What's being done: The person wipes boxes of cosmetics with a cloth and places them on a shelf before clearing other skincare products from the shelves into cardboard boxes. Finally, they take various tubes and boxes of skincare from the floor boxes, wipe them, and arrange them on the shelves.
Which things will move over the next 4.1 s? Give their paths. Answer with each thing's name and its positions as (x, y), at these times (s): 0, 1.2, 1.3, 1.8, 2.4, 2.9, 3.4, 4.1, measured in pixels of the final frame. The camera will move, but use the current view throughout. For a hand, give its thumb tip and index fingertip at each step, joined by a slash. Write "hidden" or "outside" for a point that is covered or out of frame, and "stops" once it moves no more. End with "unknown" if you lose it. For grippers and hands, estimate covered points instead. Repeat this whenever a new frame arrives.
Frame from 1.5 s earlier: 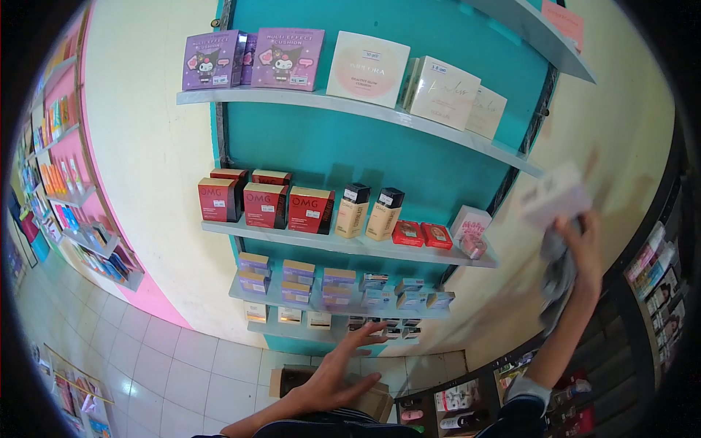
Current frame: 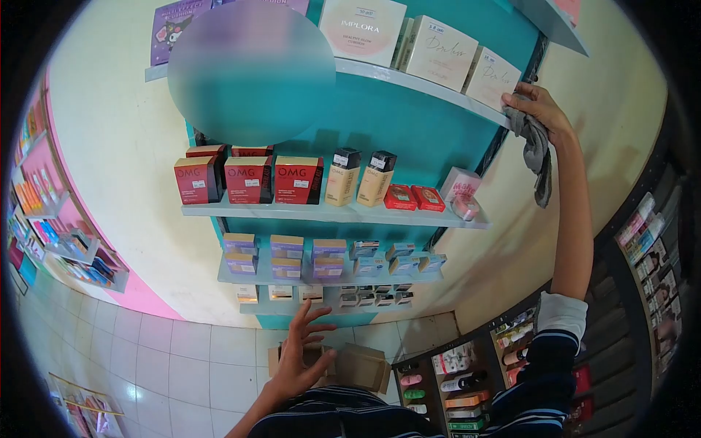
black cosmetic box: hidden hidden hidden hidden (307, 358) (367, 378) (347, 385) (287, 334)
grey cloth: (535, 148) outside outside hidden hidden outside (366, 371) (281, 317)
left hand: (336, 353)/(309, 300) (281, 408)/(280, 400) (290, 396)/(288, 388) (299, 359)/(298, 355) (307, 361)/(305, 359) (364, 381)/(359, 368) (343, 373)/(347, 355) (281, 330)/(276, 306)
right hand: (504, 98)/(502, 92) outside outside outside outside (330, 423)/(324, 425) (364, 378)/(374, 366) (293, 345)/(294, 324)

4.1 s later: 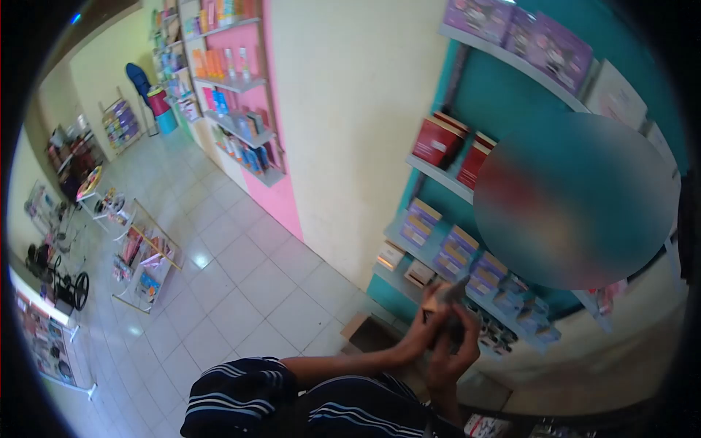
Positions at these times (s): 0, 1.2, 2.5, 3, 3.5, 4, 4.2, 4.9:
black cosmetic box: (441, 312) (516, 365) (655, 338) hidden hidden hidden hidden hidden
grey cloth: (452, 296) (514, 378) (616, 391) hidden hidden hidden hidden (664, 295)
left hand: (440, 306)/(441, 284) (512, 401)/(539, 346) unknown
right hand: (444, 324)/(457, 307) (497, 378)/(503, 367) (641, 353)/(651, 340) unknown

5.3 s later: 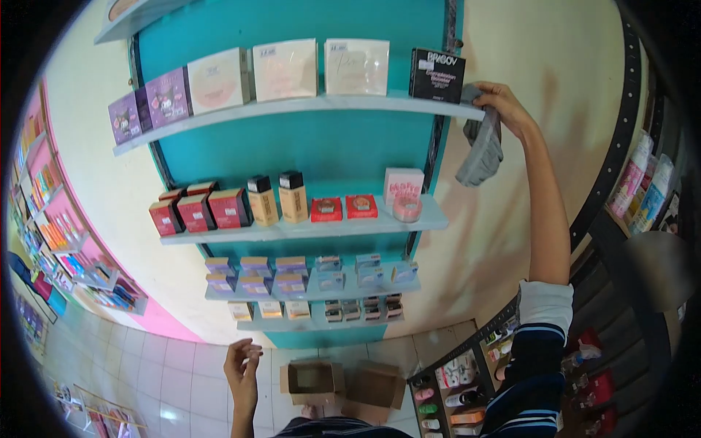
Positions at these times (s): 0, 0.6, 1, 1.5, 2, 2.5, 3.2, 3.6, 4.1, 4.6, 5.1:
grey cloth: (482, 145) (443, 222) (440, 242) (418, 399) (588, 392) (582, 389) outside outside (347, 430) (361, 415) (358, 417)
clear spray bottle: (572, 360) (572, 360) (572, 360) (572, 360) (572, 360) (559, 366) (561, 407) (358, 437) (297, 410) (300, 401) (289, 416)
larger cardboard box: (311, 381) (311, 381) (311, 381) (311, 381) (311, 381) (311, 381) (311, 381) (311, 381) (311, 381) (310, 378) (301, 392)
left hand: (257, 355)/(251, 343) (244, 360)/(240, 349) (231, 370)/(229, 360) (301, 360)/(302, 352) (341, 365)/(345, 355) (332, 362)/(336, 353) (367, 385)/(370, 369) outside/(354, 434) (307, 409)/(311, 405) (310, 399)/(311, 395) (301, 414)/(301, 409)
right hand: (478, 104)/(465, 93) (439, 192)/(436, 179) (434, 208)/(429, 199) (434, 380)/(431, 376) (598, 348)/(607, 331) (581, 353)/(587, 345) (578, 437)/(591, 422) (345, 433)/(349, 423) (347, 412)/(349, 413) (374, 402)/(369, 408) (368, 403)/(365, 407)

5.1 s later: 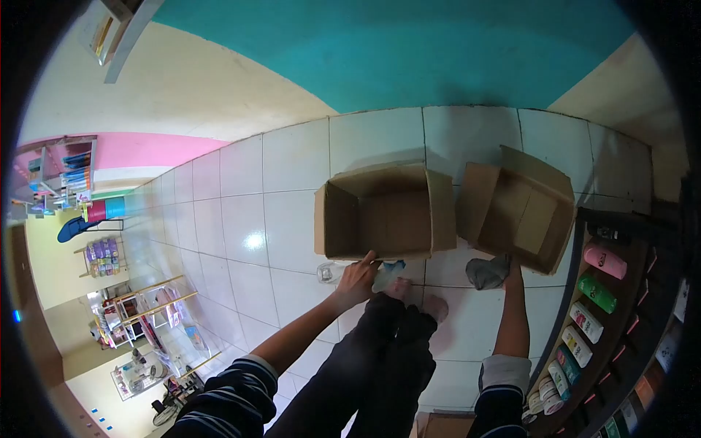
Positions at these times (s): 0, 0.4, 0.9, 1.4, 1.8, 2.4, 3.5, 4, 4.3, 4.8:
grey cloth: (486, 272) (466, 366) (419, 417) (264, 411) (228, 346) (217, 247) (189, 278) (238, 274) (210, 282) (108, 263)
clear spray bottle: (355, 273) (250, 380) outside (141, 386) (108, 305) (136, 233) (150, 232) (188, 231) (159, 233) (159, 233)
larger cardboard box: (382, 219) (256, 335) (153, 420) (126, 356) (104, 276) (143, 208) (171, 197) stops
smaller cardboard box: (518, 215) (516, 314) (387, 418) (171, 383) (159, 315) (181, 205) (206, 187) stops
left hand: (378, 279)/(379, 265) (272, 388)/(275, 373) outside (151, 385)/(148, 381) (116, 307)/(114, 302) (146, 233)/(145, 231) (174, 246)/(174, 234) (182, 256)/(183, 246) (164, 267)/(165, 257) (87, 233)/(82, 229)
right hand: (513, 247)/(501, 249) (503, 361)/(495, 351) outside/(375, 417) (180, 383)/(197, 375) (168, 322)/(182, 323) (184, 228)/(190, 231) (164, 239)/(167, 246) (207, 239)/(216, 250) (177, 251)/(186, 256) (84, 253)/(86, 250)

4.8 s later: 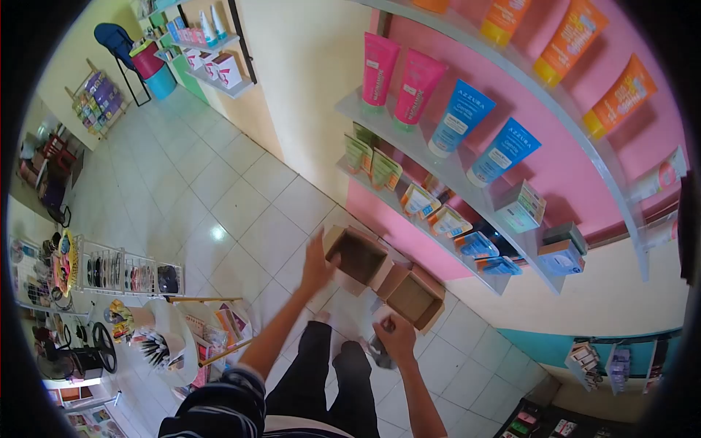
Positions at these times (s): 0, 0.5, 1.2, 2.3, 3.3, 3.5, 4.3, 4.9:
grey cloth: (381, 351) (361, 212) (383, 338) (361, 277) (343, 305) stops
bunch of green skincare packs: (357, 152) (359, 145) (359, 246) (362, 259) (362, 259) (362, 259) (362, 259) hidden
bunch of green skincare packs: (384, 171) (383, 168) (393, 300) (359, 255) (372, 262) (372, 262) (372, 262) hidden
bunch of white-and-yellow sunscreen packs: (434, 211) (434, 211) (434, 211) (434, 211) (434, 211) (428, 212) (363, 245) (365, 249)
left hand: (338, 258)/(321, 228) (360, 160)/(349, 122) (360, 259)/(359, 245) (334, 263)/(322, 252) (360, 301)/(363, 289) (395, 231)/(381, 198) (366, 254)/(363, 229) (363, 258)/(358, 250)
right hand: (376, 325)/(384, 324) (376, 174)/(396, 158) (397, 304)/(404, 302) (361, 256)/(367, 255) (427, 234)/(445, 226) (429, 207)/(455, 198) (362, 243)/(373, 241) (367, 246)/(374, 242)

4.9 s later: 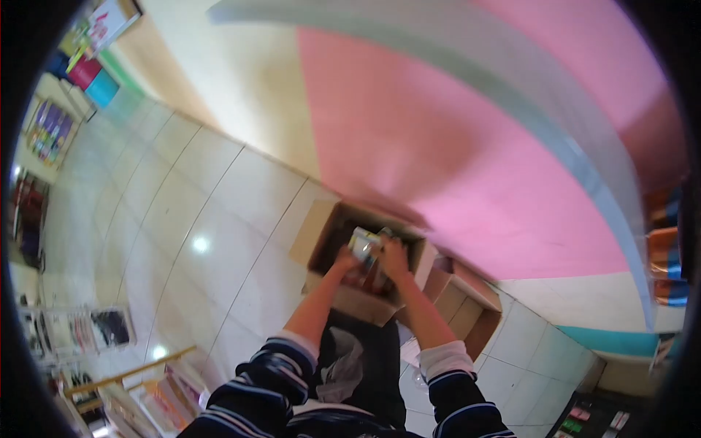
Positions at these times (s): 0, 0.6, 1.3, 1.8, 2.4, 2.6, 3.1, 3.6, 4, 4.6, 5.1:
grey cloth: (341, 365) (341, 365) (341, 365) (341, 365) (341, 365) (341, 365) (341, 365) (341, 365) (341, 365) (341, 365) (336, 351)
bunch of white-and-yellow sunscreen packs: (366, 251) (380, 349) (380, 349) (380, 349) hidden hidden hidden hidden hidden hidden hidden
bunch of blue-and-orange sunscreen packs: (667, 257) (667, 257) hidden (385, 257) (375, 254) (376, 264) stops
pink skincare tube: hidden hidden hidden hidden hidden hidden hidden hidden hidden (407, 370) (443, 311)
pink skincare tube: hidden hidden hidden hidden hidden hidden hidden hidden hidden (421, 379) (448, 310)
blue skincare tube: hidden hidden hidden hidden hidden hidden hidden hidden hidden (434, 395) (454, 318)
left hand: (364, 265)/(354, 250) (558, 337)/(605, 306) unknown

